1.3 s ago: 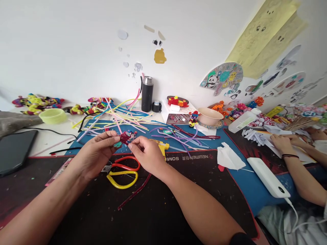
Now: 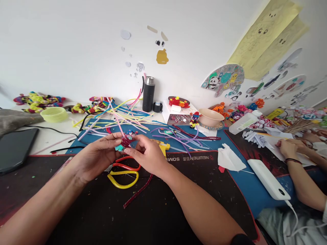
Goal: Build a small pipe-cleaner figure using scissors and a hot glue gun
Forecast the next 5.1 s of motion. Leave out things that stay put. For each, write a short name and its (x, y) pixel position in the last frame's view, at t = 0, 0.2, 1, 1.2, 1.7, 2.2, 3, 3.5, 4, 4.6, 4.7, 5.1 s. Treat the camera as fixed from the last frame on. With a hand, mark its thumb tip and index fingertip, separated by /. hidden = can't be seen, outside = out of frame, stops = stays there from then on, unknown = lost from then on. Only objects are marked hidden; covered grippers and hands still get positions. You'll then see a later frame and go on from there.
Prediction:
small dark red and teal pipe-cleaner figure: (126, 141) (126, 143) (126, 147) (128, 144) (129, 141) (131, 138) (133, 138) stops
left hand: (124, 140)/(123, 135) (125, 143)/(125, 136) (125, 145)/(129, 137) (126, 142)/(132, 137) (120, 137)/(120, 129) (117, 131)/(121, 129) (130, 145)/(132, 138) (130, 145)/(132, 138) (129, 145)/(130, 132) (131, 146)/(132, 139) stops
right hand: (123, 149)/(127, 142) (122, 151)/(126, 142) (120, 155)/(123, 144) (121, 154)/(124, 143) (122, 152)/(128, 143) (129, 144)/(132, 142) (129, 142)/(132, 140) stops

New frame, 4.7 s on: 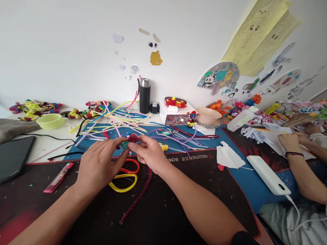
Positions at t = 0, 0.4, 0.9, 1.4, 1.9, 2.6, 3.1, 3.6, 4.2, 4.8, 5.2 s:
left hand: (128, 149)/(129, 142) (129, 148)/(131, 140) (129, 143)/(125, 139) (127, 140)/(123, 137) (125, 140)/(123, 140) (124, 141)/(124, 145) (124, 146)/(121, 149) (130, 144)/(128, 155) (132, 152)/(130, 140) (130, 144)/(124, 139) (130, 142)/(123, 137)
right hand: (124, 145)/(131, 143) (125, 144)/(130, 144) (125, 143)/(129, 145) (124, 145)/(127, 152) (123, 146)/(126, 152) (123, 146)/(128, 150) (123, 148)/(124, 143) (126, 145)/(127, 143) (126, 143)/(130, 144) (126, 142)/(131, 144) (125, 144)/(130, 150)

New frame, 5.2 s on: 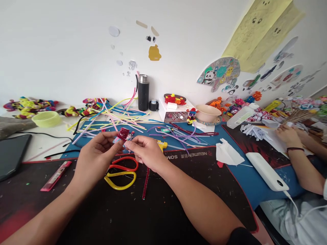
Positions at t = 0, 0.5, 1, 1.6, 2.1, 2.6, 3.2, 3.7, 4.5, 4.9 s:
left hand: (128, 140)/(121, 135) (126, 140)/(121, 136) (123, 140)/(119, 138) (124, 142)/(124, 137) (125, 141)/(124, 144) (131, 142)/(129, 154) (126, 138)/(125, 144) unknown

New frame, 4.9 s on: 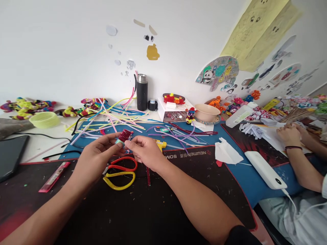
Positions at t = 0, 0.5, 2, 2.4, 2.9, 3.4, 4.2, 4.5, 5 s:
left hand: (127, 142)/(122, 134) (123, 145)/(118, 136) (130, 147)/(129, 144) (127, 145)/(128, 141) (122, 144)/(122, 143) (123, 145)/(124, 147) (126, 145)/(131, 144) (127, 146)/(126, 131) (130, 154)/(128, 133)
right hand: (120, 141)/(129, 148) (121, 141)/(126, 147) (120, 144)/(129, 144) (123, 141)/(128, 143) (121, 142)/(130, 145) (122, 141)/(129, 146) (122, 143)/(123, 142) (122, 141)/(128, 142) (118, 146)/(129, 145)

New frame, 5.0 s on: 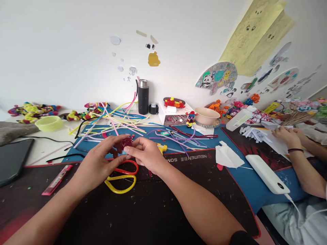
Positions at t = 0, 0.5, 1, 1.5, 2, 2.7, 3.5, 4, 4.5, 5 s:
small dark red and teal pipe-cleaner figure: (127, 142) (124, 143) (122, 142) (122, 142) (123, 141) (124, 143) (121, 143) stops
left hand: (131, 157)/(130, 137) (130, 156)/(125, 136) (128, 154)/(124, 135) (129, 152)/(124, 136) (128, 156)/(123, 136) (131, 153)/(127, 134) (127, 153)/(122, 136) (126, 152)/(122, 136) (126, 151)/(120, 136) (126, 152)/(123, 135)
right hand: (120, 149)/(131, 149) (121, 148)/(128, 148) (124, 145)/(132, 149) (125, 144)/(133, 148) (125, 143)/(132, 149) (122, 146)/(126, 152) (121, 147)/(128, 153) (124, 144)/(127, 152) (124, 146)/(126, 153) (122, 147)/(129, 154)

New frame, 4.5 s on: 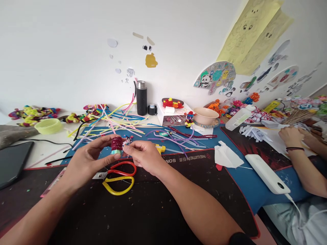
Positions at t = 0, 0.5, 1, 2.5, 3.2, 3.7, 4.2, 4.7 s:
left hand: (123, 152)/(118, 137) (123, 153)/(121, 137) (126, 154)/(122, 136) (123, 155)/(119, 138) (123, 156)/(125, 134) (126, 158)/(126, 141) (124, 156)/(121, 139) (123, 153)/(120, 138)
right hand: (121, 147)/(124, 154) (118, 148)/(126, 156) (119, 148)/(125, 153) (119, 148)/(125, 155) (117, 151)/(120, 154) (111, 156)/(124, 157) (115, 151)/(123, 155) (118, 148)/(126, 155)

